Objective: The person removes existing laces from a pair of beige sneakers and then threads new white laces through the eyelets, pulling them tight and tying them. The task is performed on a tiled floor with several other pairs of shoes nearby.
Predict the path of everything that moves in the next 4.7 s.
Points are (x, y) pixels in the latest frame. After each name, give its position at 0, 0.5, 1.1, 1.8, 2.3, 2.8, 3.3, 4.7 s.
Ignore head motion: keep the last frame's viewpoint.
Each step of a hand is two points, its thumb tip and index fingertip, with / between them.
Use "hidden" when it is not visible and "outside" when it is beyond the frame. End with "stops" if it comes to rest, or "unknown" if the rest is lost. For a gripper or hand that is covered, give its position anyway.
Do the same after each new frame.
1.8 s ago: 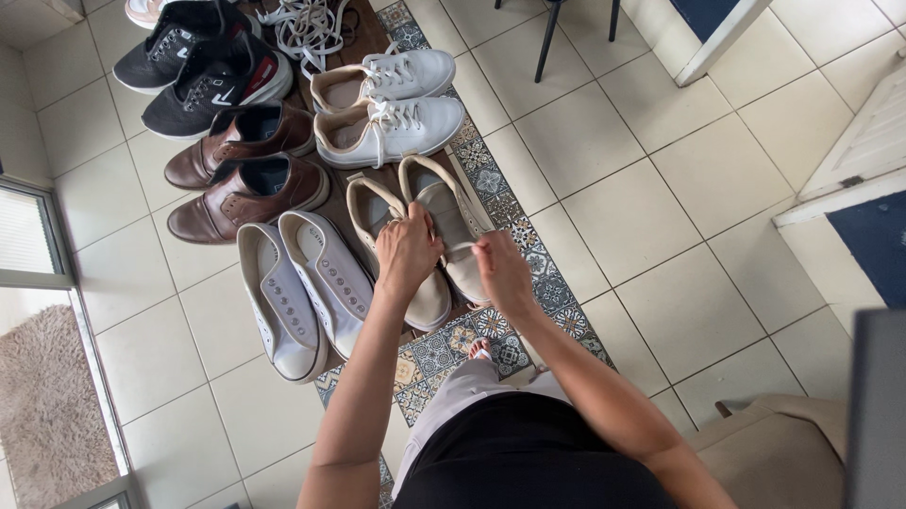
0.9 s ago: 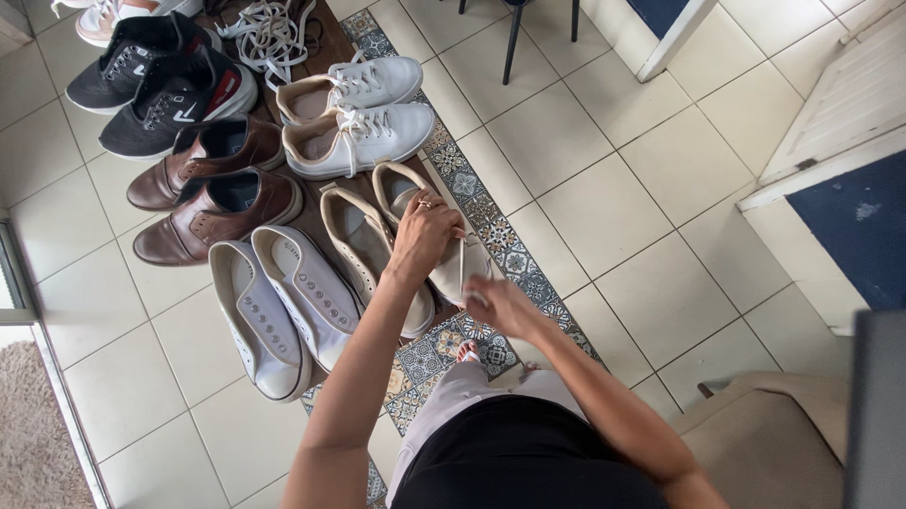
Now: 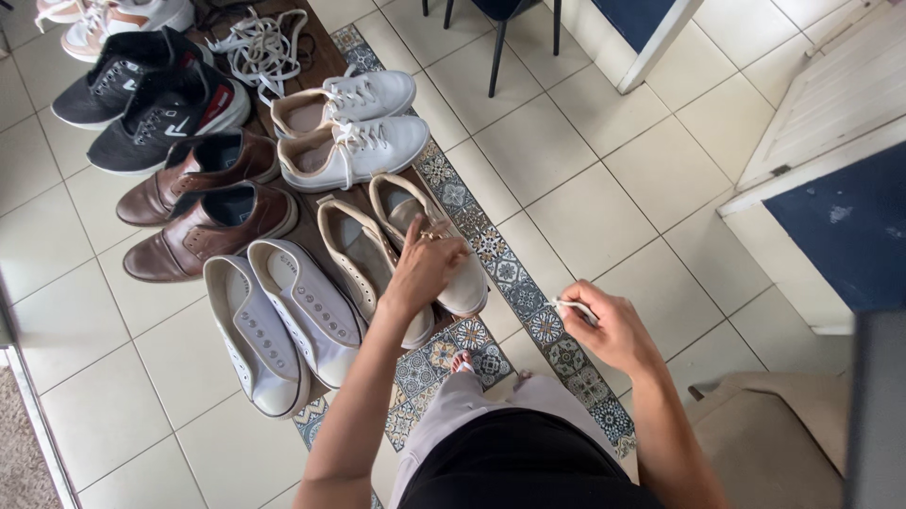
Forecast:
cream shoelace: (573, 307) (541, 236) (513, 103) (346, 28) hidden hidden hidden hidden
white sneaker with tan lining: (354, 153) (354, 153) (354, 153) (401, 188) (421, 214) (418, 197) (412, 175) (429, 238)
white shoelace: (358, 140) (358, 140) (358, 140) (358, 140) (413, 202) (415, 184) (405, 162) (400, 221)
left hand: (463, 256)/(468, 247) (521, 262)/(519, 257) (527, 103)/(515, 94) (395, 198)/(374, 189) (420, 218)/(396, 214) (417, 201)/(397, 201) (393, 197)/(381, 191) (413, 268)/(403, 255)
right hand: (562, 313)/(566, 310) (566, 215)/(560, 216) (500, 136)/(480, 132) (350, 43)/(334, 40) (439, 194)/(395, 195) (386, 171)/(383, 174) (379, 132)/(380, 134) (354, 185)/(352, 180)

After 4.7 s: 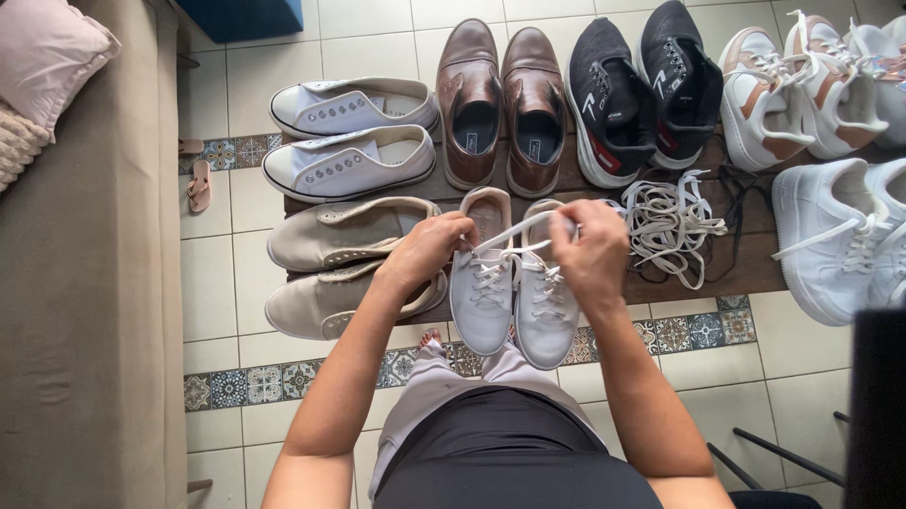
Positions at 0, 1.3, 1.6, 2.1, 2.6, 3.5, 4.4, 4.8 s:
white sneaker with tan lining: (546, 287) (546, 287) (546, 287) (546, 287) (552, 271) (578, 263) stops
white shoelace: (503, 252) (492, 266) (492, 264) (491, 269) (502, 274) (458, 263) (469, 284) (469, 284)
left hand: (452, 249)/(468, 244) (492, 269)/(486, 268) (487, 270)/(477, 281) (467, 273)/(473, 277) (498, 275)/(487, 271) (403, 249)/(413, 255) (445, 263)/(459, 255) (426, 264)/(429, 265)
right hand: (553, 217)/(559, 216) (492, 276)/(516, 262) (492, 275)/(520, 257) (490, 296)/(511, 279) (522, 316)/(575, 266) (472, 290)/(496, 273) (494, 266)/(485, 253) (524, 271)/(508, 263)

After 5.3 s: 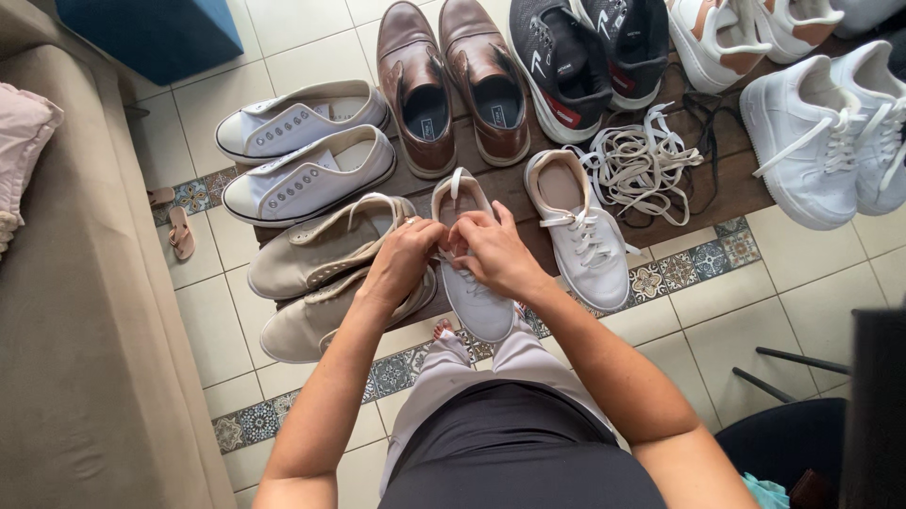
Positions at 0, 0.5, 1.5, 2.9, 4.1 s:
white shoelace: (467, 269) (462, 260) (485, 257) (472, 216) (475, 257)
left hand: (436, 248)/(443, 243) (434, 245)/(442, 242) (439, 246)/(443, 241) (462, 283)/(450, 275) (462, 277)/(458, 274)
right hand: (458, 262)/(455, 244) (462, 257)/(470, 251) (513, 240)/(520, 241) (474, 130)/(474, 126) (466, 300)/(483, 249)

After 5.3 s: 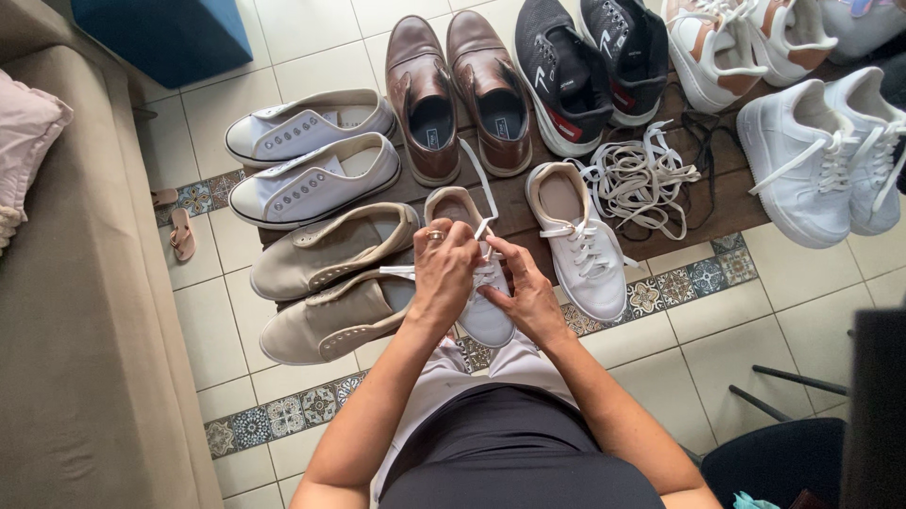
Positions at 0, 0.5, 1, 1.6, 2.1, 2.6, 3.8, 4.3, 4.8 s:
white sneaker with tan lining: (469, 267) (472, 263) (456, 266) (458, 263) (459, 260) (463, 263) (461, 265) (449, 265) (453, 249)
white shoelace: (481, 252) (422, 268) (464, 237) (456, 267) (450, 266) (474, 268) (474, 266) (474, 236) (446, 208)
left hand: (485, 260)/(477, 255) (363, 261)/(356, 260) (439, 263)/(454, 244) (436, 261)/(433, 256) (438, 262)/(436, 254) (441, 262)/(437, 255) (439, 262)/(436, 257) (433, 271)/(434, 264) (468, 273)/(461, 261)
right hand: (480, 293)/(491, 237) (480, 291)/(492, 235) (461, 292)/(465, 271) (465, 273)/(471, 271) (458, 270)/(456, 262) (510, 267)/(515, 248) (493, 257)/(499, 255) (508, 195)/(502, 197) (456, 213)/(454, 187)

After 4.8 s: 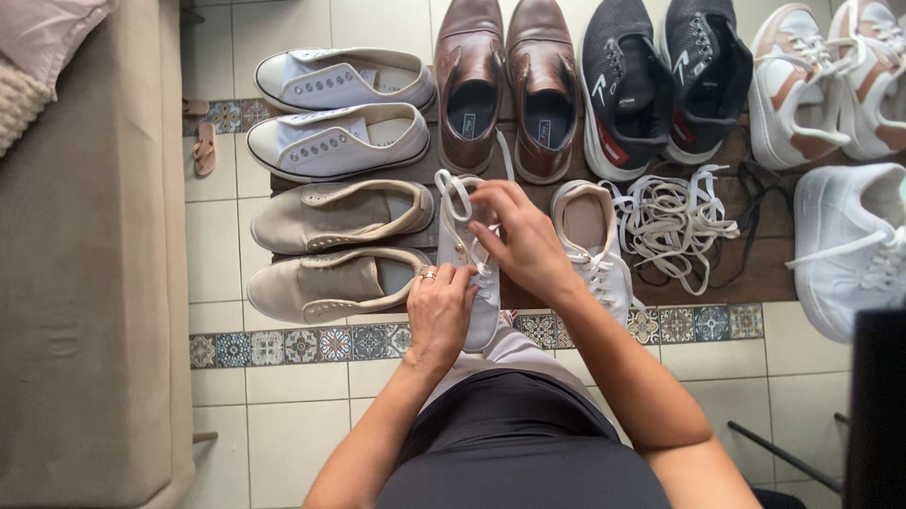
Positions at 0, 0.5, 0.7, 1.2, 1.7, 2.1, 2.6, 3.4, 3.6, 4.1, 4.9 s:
white sneaker with tan lining: (466, 263) (461, 261) (462, 261) (458, 260) (463, 257) (462, 256) (465, 257) (464, 270) (472, 272) (468, 278) (480, 286)
white shoelace: (464, 223) (459, 275) (459, 269) (442, 279) (460, 252) (434, 278) (459, 249) (447, 286) (457, 240) (471, 268) (476, 277)
left hand: (477, 289)/(471, 276) (434, 287)/(433, 282) (466, 281)/(456, 264) (390, 301)/(387, 298) (463, 273)/(469, 265) (362, 303)/(363, 301) (472, 266)/(468, 262) (417, 299)/(403, 301) (473, 264)/(445, 254) (480, 310)/(473, 291) (494, 317)/(489, 308)
right hand: (474, 229)/(476, 204) (488, 262)/(486, 257) (487, 263)/(485, 256) (486, 264)/(484, 257) (485, 261)/(485, 255) (487, 261)/(488, 256) (492, 257)/(488, 252) (476, 287)/(476, 276) (470, 305)/(472, 284) (487, 283)/(484, 266) (502, 273)/(501, 268)

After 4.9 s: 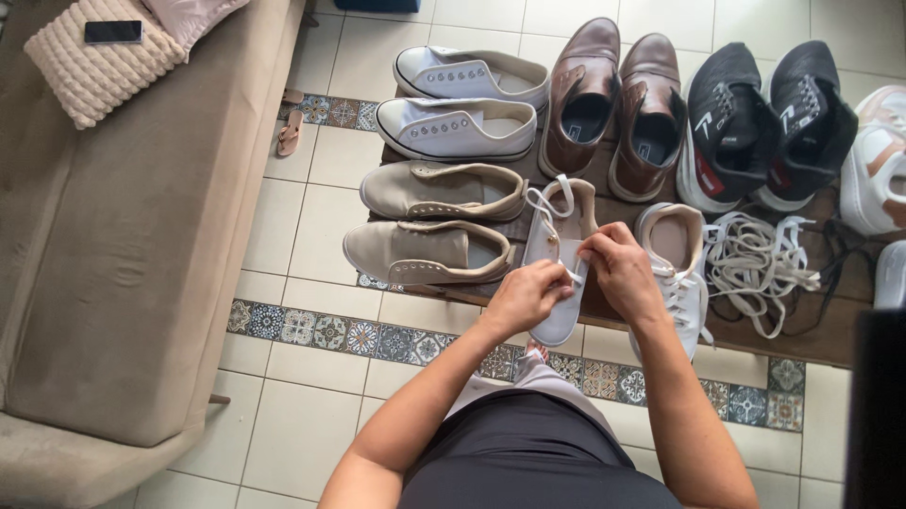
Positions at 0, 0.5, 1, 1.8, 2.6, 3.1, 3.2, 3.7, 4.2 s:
white sneaker with tan lining: (559, 262) (562, 260) (552, 250) (555, 246) (552, 243) (552, 241) (554, 240) (563, 243) (566, 245)
white shoelace: (558, 252) (559, 279) (541, 271) (531, 266) (551, 257) (480, 268) (484, 274) (560, 260) (573, 262)
left hand: (570, 292)/(564, 284) (549, 296)/(548, 295) (503, 275)/(507, 285) (485, 276)/(490, 275) (555, 263)/(550, 259) (434, 269)/(431, 264) (441, 297)/(437, 291) (555, 256)/(574, 230) (547, 247)/(549, 247)
right hand: (583, 253)/(583, 248) (590, 252)/(588, 247) (579, 245)/(577, 239) (575, 242)/(576, 237) (576, 240)/(573, 234) (577, 239)/(575, 234) (577, 238)/(574, 233) (554, 267)/(565, 249) (602, 262)/(606, 269)

